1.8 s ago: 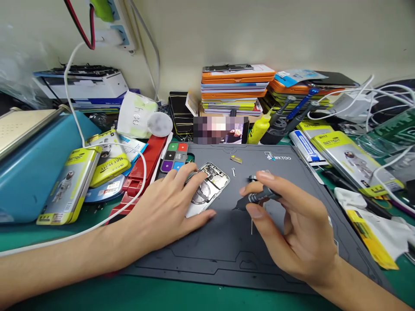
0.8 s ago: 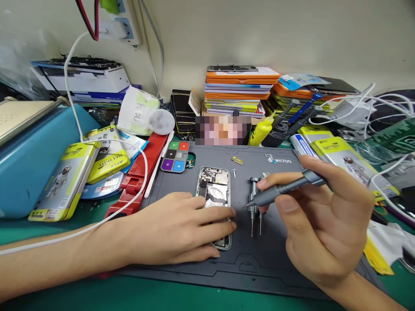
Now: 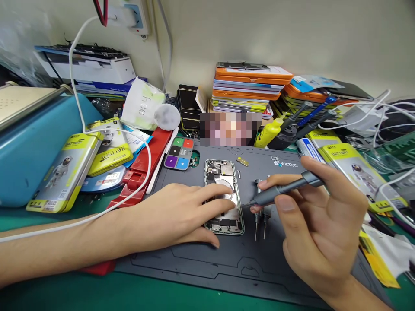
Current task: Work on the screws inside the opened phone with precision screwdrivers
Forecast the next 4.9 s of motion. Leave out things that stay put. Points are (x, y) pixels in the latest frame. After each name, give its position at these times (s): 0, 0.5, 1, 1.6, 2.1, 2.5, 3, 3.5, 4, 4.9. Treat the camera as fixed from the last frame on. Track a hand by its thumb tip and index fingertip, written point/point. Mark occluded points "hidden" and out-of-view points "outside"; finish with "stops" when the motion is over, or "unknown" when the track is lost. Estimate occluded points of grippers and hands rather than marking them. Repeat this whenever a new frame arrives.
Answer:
gray precision screwdriver: (280, 189) (259, 192) (256, 201) (250, 206) (250, 208) (246, 211) (244, 210) (240, 218) (238, 222) (234, 223)
left hand: (222, 243)/(230, 207) (216, 223)/(201, 218) (211, 199)/(199, 207) (211, 201)/(203, 206) (211, 201)/(202, 206) (210, 200)/(201, 207) (211, 201)/(202, 207) stops
right hand: (272, 199)/(308, 156) (247, 206)/(271, 161) (246, 213)/(259, 172) (243, 220)/(248, 183) (245, 223)/(248, 184) (242, 224)/(248, 187) (239, 223)/(242, 186) (237, 226)/(238, 194) (232, 228)/(228, 200) (245, 232)/(224, 208)

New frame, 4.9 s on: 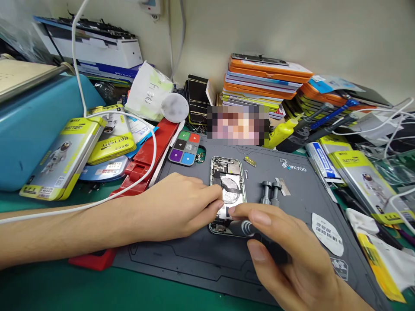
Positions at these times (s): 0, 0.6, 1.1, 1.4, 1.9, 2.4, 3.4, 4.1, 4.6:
gray precision screwdriver: (246, 228) (252, 225) (266, 218) (268, 218) (270, 212) (243, 220) (240, 226) (248, 220) (271, 202)
left hand: (220, 204)/(207, 209) (219, 208)/(215, 211) (222, 224)/(222, 220) (218, 222)/(222, 221) (219, 193)/(218, 197) (219, 193)/(211, 202) (222, 206)/(217, 209) (223, 205)/(222, 209) (224, 210)/(225, 215)
right hand: (254, 237)/(241, 212) (250, 232)/(256, 198) (253, 231)/(280, 196) (252, 227)/(280, 196) (256, 221)/(284, 177) (237, 235)/(250, 199) (230, 248)/(240, 210) (240, 234)/(267, 196) (258, 216)/(293, 172)

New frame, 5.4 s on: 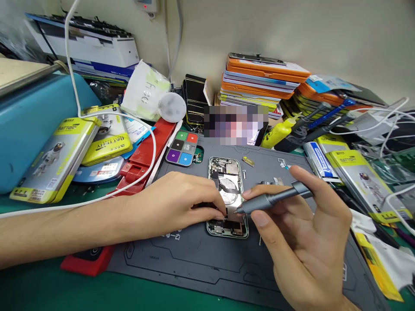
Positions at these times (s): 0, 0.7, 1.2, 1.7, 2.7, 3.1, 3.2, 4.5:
gray precision screwdriver: (270, 200) (260, 214) (243, 220) (232, 240) (264, 205) (265, 204) (266, 204) (255, 213)
left hand: (221, 214)/(223, 216) (220, 209)/(223, 212) (219, 198)/(219, 208) (220, 202)/(218, 208) (222, 217)/(224, 219) (221, 214)/(222, 215) (221, 214)/(222, 215) (220, 192)/(218, 200)
right hand: (257, 214)/(293, 167) (252, 231)/(280, 185) (240, 240)/(256, 202) (246, 248)/(220, 238) (257, 221)/(284, 177) (256, 217)/(283, 175) (258, 218)/(288, 175) (247, 230)/(273, 188)

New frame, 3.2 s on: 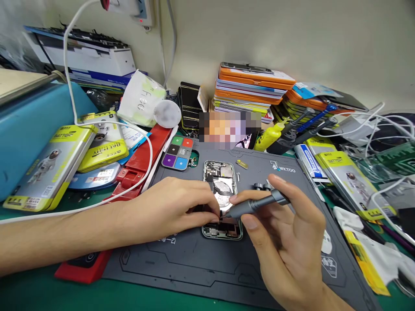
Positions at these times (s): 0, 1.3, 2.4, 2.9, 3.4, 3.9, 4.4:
gray precision screwdriver: (255, 205) (245, 214) (236, 224) (237, 221) (233, 226) (232, 226) (248, 204)
left hand: (215, 216)/(216, 217) (213, 194)/(212, 202) (212, 195)/(211, 202) (212, 200)/(210, 206) (211, 203)/(211, 208) (212, 202)/(211, 206) (215, 214)/(216, 215)
right hand: (249, 218)/(272, 177) (240, 230)/(260, 189) (234, 238)/(243, 199) (236, 236)/(245, 196) (232, 239)/(237, 205) (241, 242)/(239, 204) (250, 216)/(264, 175)

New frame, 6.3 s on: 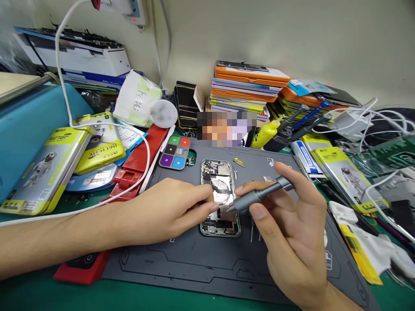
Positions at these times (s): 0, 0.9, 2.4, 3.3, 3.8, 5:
left hand: (214, 206)/(199, 213) (216, 215)/(212, 217) (216, 215)/(215, 219) (217, 216)/(214, 219) (217, 216)/(214, 219) (217, 220)/(215, 222)
right hand: (260, 205)/(280, 165) (261, 204)/(282, 165) (254, 199)/(267, 161) (254, 199)/(267, 162) (255, 198)/(268, 161) (256, 190)/(265, 161)

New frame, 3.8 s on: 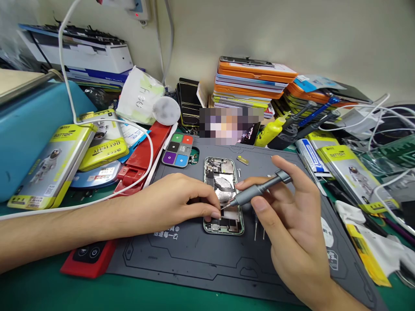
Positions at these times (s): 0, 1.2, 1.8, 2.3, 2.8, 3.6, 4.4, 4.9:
gray precision screwdriver: (256, 191) (256, 190) (255, 188) (256, 187) (255, 187) (255, 186) (268, 189) (266, 189)
right hand: (260, 196)/(274, 159) (262, 188)/(271, 158) (263, 185)/(270, 156) (263, 185)/(271, 159) (263, 186)/(270, 160) (261, 184)/(267, 156) (270, 192)/(289, 160) (270, 189)/(290, 160)

